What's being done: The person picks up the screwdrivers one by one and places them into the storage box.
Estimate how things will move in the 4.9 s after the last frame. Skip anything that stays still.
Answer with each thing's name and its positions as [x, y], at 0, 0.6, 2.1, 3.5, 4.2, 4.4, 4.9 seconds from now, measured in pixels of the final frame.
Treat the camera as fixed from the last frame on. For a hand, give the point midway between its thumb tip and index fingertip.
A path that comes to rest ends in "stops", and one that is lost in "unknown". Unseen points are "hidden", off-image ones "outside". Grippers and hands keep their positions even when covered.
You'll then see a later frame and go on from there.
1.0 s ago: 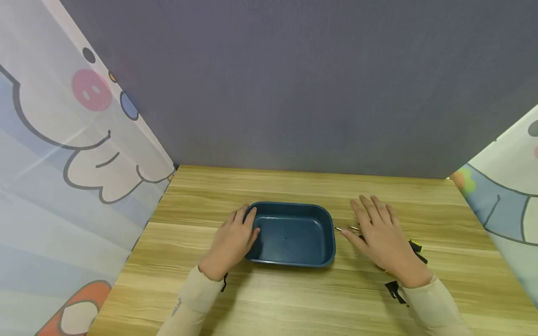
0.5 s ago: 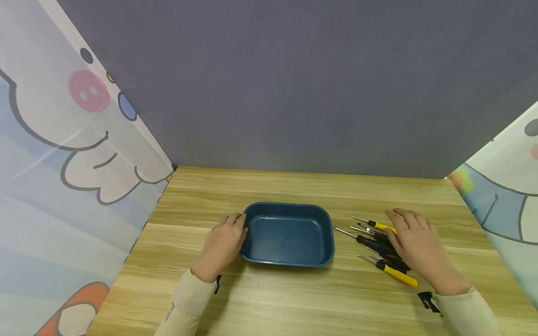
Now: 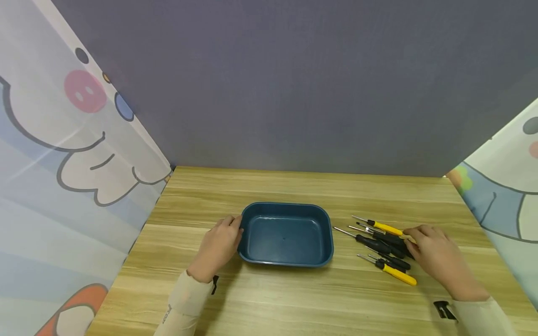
small black screwdriver: [376, 234] [375, 234] [369, 226] [287, 213] [276, 223] [277, 223] [278, 227]
right hand: [411, 244] [403, 247] [392, 236] [310, 216] [295, 224] [295, 225] [298, 231]

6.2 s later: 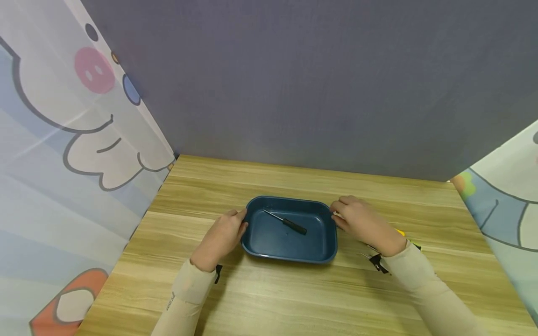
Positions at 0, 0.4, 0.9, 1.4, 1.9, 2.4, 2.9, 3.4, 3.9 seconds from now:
yellow-handled screwdriver: [400, 232] [400, 232] [400, 232] [384, 225] [385, 224] [383, 223] [374, 217] [346, 212] [308, 211]
right hand: [335, 219] [365, 220] [386, 226] [387, 231] [386, 231] [385, 229] [372, 223] [340, 214] [303, 215]

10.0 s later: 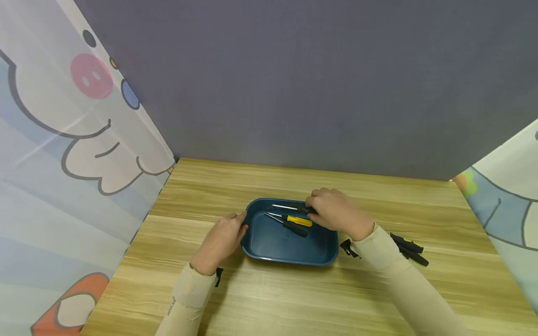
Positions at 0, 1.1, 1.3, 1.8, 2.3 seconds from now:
thick black-handled screwdriver: [303, 209] [287, 221] stops
right hand: [310, 218] [292, 226] [293, 225] [298, 222] [316, 223]

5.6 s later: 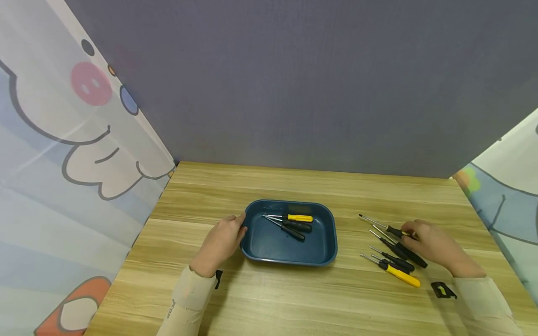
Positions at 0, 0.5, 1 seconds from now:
black and yellow flathead screwdriver: [392, 231] [373, 219] [331, 208]
right hand: [407, 239] [386, 228] [343, 215]

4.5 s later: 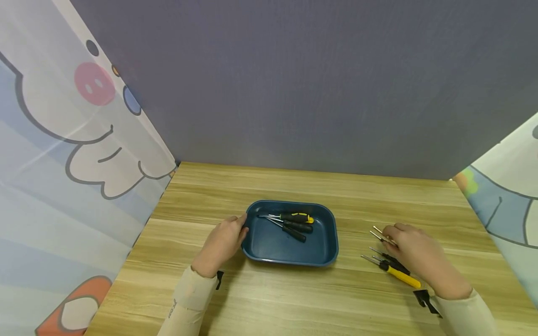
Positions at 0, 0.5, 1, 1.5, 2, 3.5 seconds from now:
long black screwdriver: [383, 233] [383, 233] [400, 245] [399, 245] [398, 241] [291, 210]
right hand: [388, 248] [414, 258] [416, 261] [416, 262] [414, 255] [299, 217]

